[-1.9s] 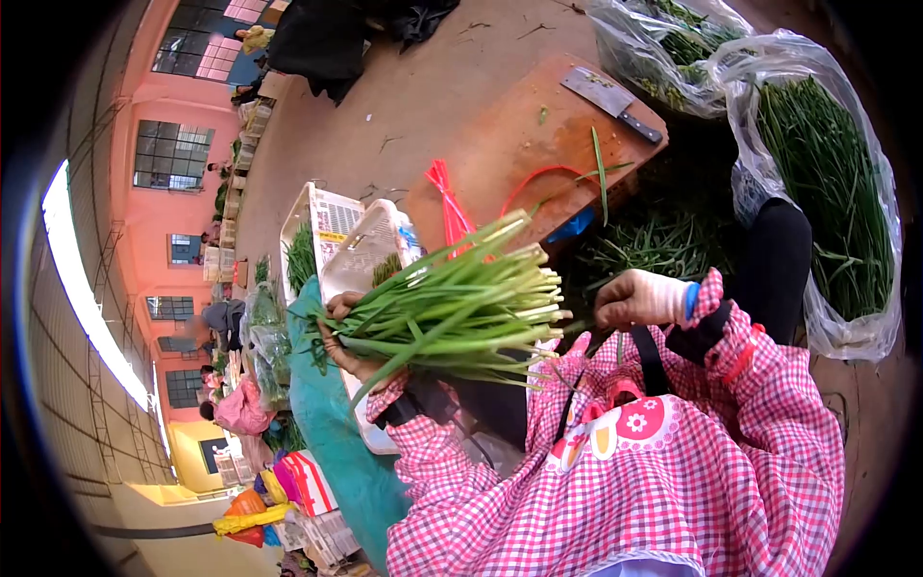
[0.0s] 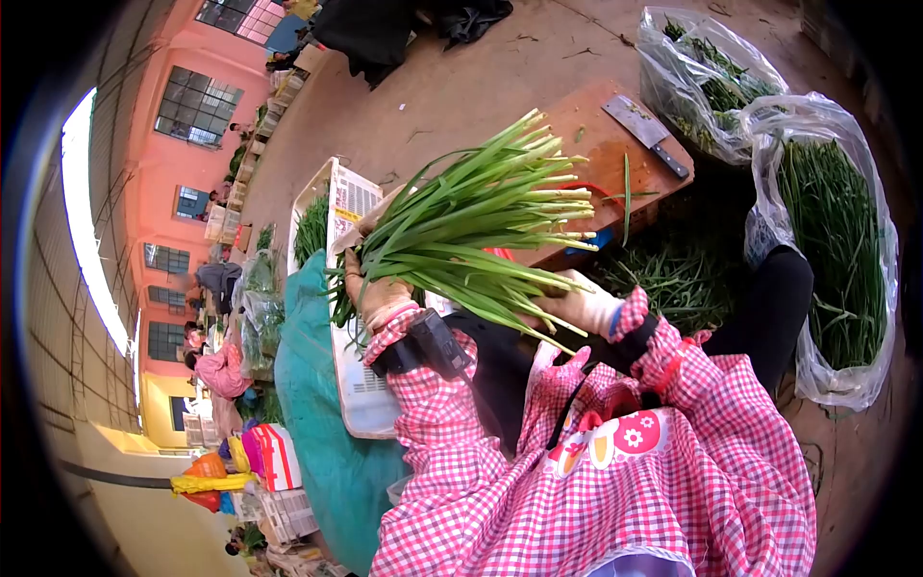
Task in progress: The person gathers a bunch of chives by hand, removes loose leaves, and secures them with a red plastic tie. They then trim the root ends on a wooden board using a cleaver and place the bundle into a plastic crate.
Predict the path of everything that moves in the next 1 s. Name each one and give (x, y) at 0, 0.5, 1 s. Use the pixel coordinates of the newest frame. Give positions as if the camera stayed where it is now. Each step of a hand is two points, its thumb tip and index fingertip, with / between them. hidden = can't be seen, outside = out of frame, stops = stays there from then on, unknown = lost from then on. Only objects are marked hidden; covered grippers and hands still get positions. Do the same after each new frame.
bunch of green chives: (461, 228) (463, 241) (470, 250)
left hand: (345, 249)/(359, 230) (360, 257)/(371, 244) (374, 271)/(383, 252)
right hand: (532, 310)/(524, 296) (610, 268)/(598, 252) (601, 283)/(595, 290)

